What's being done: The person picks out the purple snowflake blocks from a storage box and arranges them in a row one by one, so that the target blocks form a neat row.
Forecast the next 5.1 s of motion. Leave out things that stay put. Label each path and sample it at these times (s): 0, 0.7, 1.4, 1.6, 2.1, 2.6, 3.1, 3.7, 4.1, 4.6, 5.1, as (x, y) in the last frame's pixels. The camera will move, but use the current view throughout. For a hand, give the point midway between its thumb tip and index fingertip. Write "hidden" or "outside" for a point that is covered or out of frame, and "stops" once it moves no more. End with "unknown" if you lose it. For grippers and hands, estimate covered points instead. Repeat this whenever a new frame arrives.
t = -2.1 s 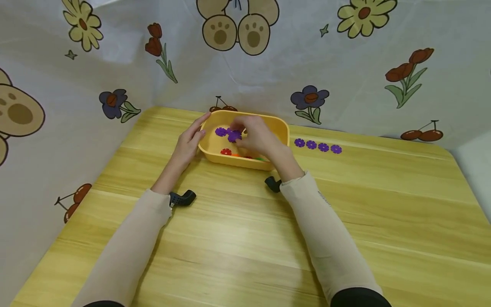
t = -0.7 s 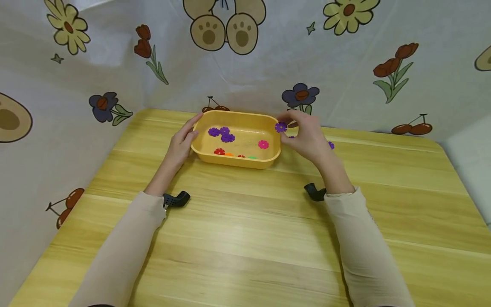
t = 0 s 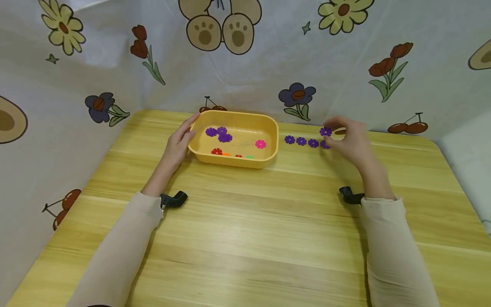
purple snowflake block: (325, 131) (339, 142) (337, 145) stops
right hand: (328, 131) (342, 142) (342, 141) (339, 139) (316, 128) (291, 121) (255, 123) (228, 132) (222, 137) (224, 139) (231, 135)

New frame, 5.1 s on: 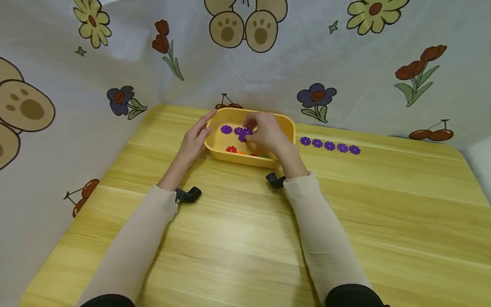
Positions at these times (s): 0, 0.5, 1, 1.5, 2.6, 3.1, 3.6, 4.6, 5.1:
purple snowflake block: (247, 132) (260, 130) (281, 129) (306, 130) (360, 140) (369, 146) (368, 149) stops
right hand: (247, 133) (259, 131) (281, 130) (306, 130) (362, 140) (370, 147) (371, 148) (337, 129) (300, 125)

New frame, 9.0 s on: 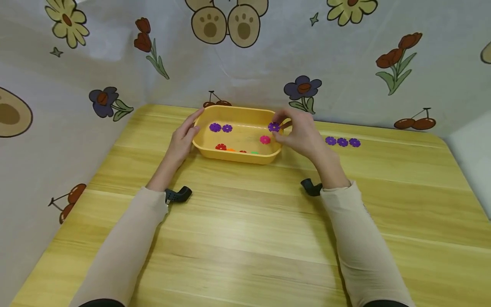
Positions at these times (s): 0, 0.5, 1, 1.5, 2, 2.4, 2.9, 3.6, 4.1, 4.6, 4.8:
purple snowflake block: (274, 127) (297, 127) (322, 128) (338, 129) (359, 135) (369, 140) (368, 142) hidden hidden (366, 144) (366, 144)
right hand: (277, 127) (301, 126) (327, 128) (343, 129) (364, 134) (374, 138) (372, 139) (356, 127) (323, 114) (280, 112) (268, 114)

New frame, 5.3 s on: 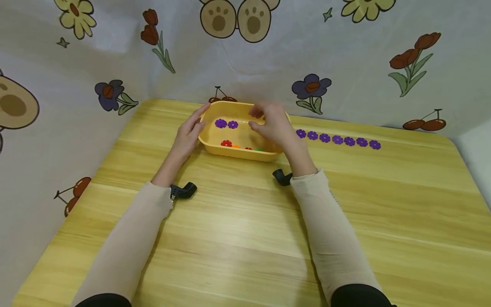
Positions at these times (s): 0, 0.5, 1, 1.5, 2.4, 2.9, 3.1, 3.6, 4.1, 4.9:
purple snowflake block: (221, 124) (221, 124) (222, 127) (224, 129) (242, 128) (255, 125) (264, 122) (290, 122) (319, 126) (361, 132)
right hand: (253, 119) (228, 124) (223, 130) (224, 131) (242, 129) (255, 125) (265, 122) (291, 119) (324, 122) (365, 128)

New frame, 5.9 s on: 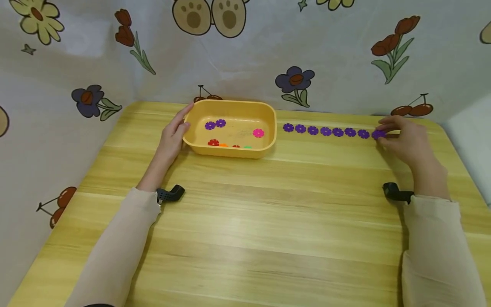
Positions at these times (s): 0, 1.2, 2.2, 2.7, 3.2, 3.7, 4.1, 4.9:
right hand: (383, 130) (360, 119) (289, 107) (253, 111) (228, 115) (210, 124) (208, 128) (215, 126)

